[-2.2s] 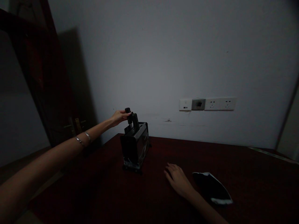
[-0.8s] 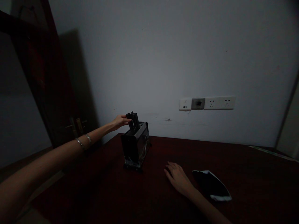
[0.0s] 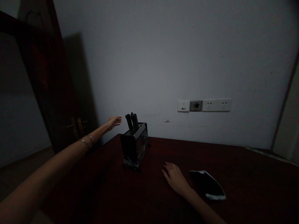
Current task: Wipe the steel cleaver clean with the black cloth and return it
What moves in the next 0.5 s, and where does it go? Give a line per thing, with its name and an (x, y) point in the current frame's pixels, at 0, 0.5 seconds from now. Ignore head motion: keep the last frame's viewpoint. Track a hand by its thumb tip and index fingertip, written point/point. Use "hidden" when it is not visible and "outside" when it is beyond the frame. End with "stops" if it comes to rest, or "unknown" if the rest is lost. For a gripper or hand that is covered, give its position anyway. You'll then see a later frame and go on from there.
left hand: (122, 119)/(123, 118) (128, 148)/(127, 147)

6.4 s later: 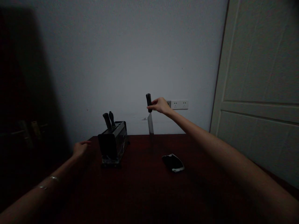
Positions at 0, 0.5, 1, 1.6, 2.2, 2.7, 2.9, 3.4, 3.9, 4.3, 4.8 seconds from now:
steel cleaver with black handle: (150, 116) (152, 120) (153, 132) (157, 135) (157, 136) (160, 139) (160, 137) (160, 135) (165, 133) (169, 143) (171, 148)
black cloth with white edging: (173, 163) (173, 163) (173, 163) (173, 163) (173, 163) (173, 163) (173, 163) (173, 163) (173, 163) (168, 159) (159, 151)
right hand: (148, 108)/(150, 107) (150, 116)/(151, 113) (156, 131)/(151, 127) (160, 143)/(153, 141) (166, 135)/(167, 140) (162, 134)/(155, 145) (161, 135)/(155, 146) (162, 136)/(160, 146) (171, 134)/(171, 141) (175, 143)/(177, 153) (178, 148)/(180, 158)

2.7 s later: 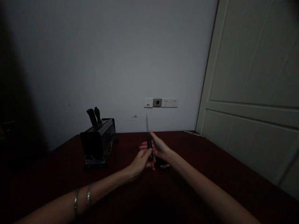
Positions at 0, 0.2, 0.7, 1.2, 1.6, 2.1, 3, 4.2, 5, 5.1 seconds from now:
steel cleaver with black handle: (149, 136) (148, 134) (149, 132) (154, 130) (157, 141) (160, 145) (157, 150) (158, 149) stops
black cloth with white edging: (162, 164) (162, 164) (162, 164) (162, 164) (156, 157) (147, 148) (156, 137) (157, 135) (162, 141) (160, 137)
left hand: (154, 148)/(154, 155) (154, 151)/(154, 156) (157, 152)/(156, 159) (152, 166)/(153, 172) (164, 167)/(169, 160) (150, 151)/(151, 147) (157, 139)/(158, 138) (160, 141)/(160, 131) (165, 148)/(165, 135) (162, 143)/(161, 131)
right hand: (151, 131)/(144, 143) (150, 132)/(143, 144) (150, 133)/(148, 144) (160, 131)/(159, 138) (164, 140)/(164, 150) (166, 145)/(167, 155) (163, 149)/(163, 159) (164, 148)/(166, 159) stops

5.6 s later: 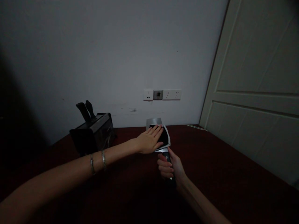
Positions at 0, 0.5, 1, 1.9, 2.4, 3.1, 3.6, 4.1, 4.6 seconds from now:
steel cleaver with black handle: (158, 145) (157, 147) (158, 147) (159, 148) (159, 149) (158, 150) (159, 146) (160, 146) (155, 150)
black cloth with white edging: (161, 136) (156, 128) (154, 129) (156, 130) (157, 130) (156, 130) (164, 140) (165, 136) (151, 127)
left hand: (163, 143)/(163, 129) (159, 133)/(157, 123) (157, 133)/(155, 123) unknown
right hand: (166, 147)/(168, 160) (164, 148)/(166, 162) (164, 148)/(166, 160) (165, 149)/(168, 161) (165, 150)/(168, 161) (164, 150)/(166, 164) (166, 152)/(168, 162) (167, 150)/(168, 162) (162, 151)/(164, 166)

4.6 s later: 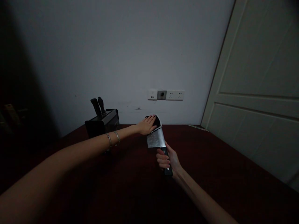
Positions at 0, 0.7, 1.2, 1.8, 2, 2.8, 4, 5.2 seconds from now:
steel cleaver with black handle: (157, 141) (157, 141) (158, 139) (156, 140) (155, 139) (158, 136) (155, 129) (155, 127)
black cloth with white edging: (155, 123) (156, 121) (162, 134) (154, 117) (147, 110) (146, 145) (146, 145) (139, 145)
left hand: (156, 126)/(155, 117) (158, 125)/(157, 116) (164, 142)/(167, 130) (156, 118)/(156, 116) (148, 109)/(147, 112) (149, 147)/(148, 141) (148, 145)/(147, 140) (150, 136)/(156, 137)
right hand: (163, 142)/(165, 154) (163, 142)/(165, 155) (164, 144)/(166, 154) (163, 141)/(165, 155) (162, 141)/(164, 155) (166, 138)/(166, 151) (159, 130)/(155, 139) (155, 130)/(149, 136)

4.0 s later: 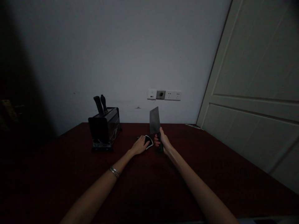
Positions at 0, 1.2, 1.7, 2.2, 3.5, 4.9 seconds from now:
steel cleaver with black handle: (156, 126) (155, 125) (151, 125) (152, 124) (146, 124) (146, 134)
black cloth with white edging: (147, 142) (141, 141) (141, 141) (141, 141) (147, 138) (145, 125)
left hand: (149, 142)/(147, 138) (151, 132)/(156, 134) unknown
right hand: (160, 127)/(156, 136) (156, 127)/(150, 133) (154, 128)/(147, 134) (154, 127)/(147, 134) (144, 147)/(142, 142) (148, 130)/(141, 124)

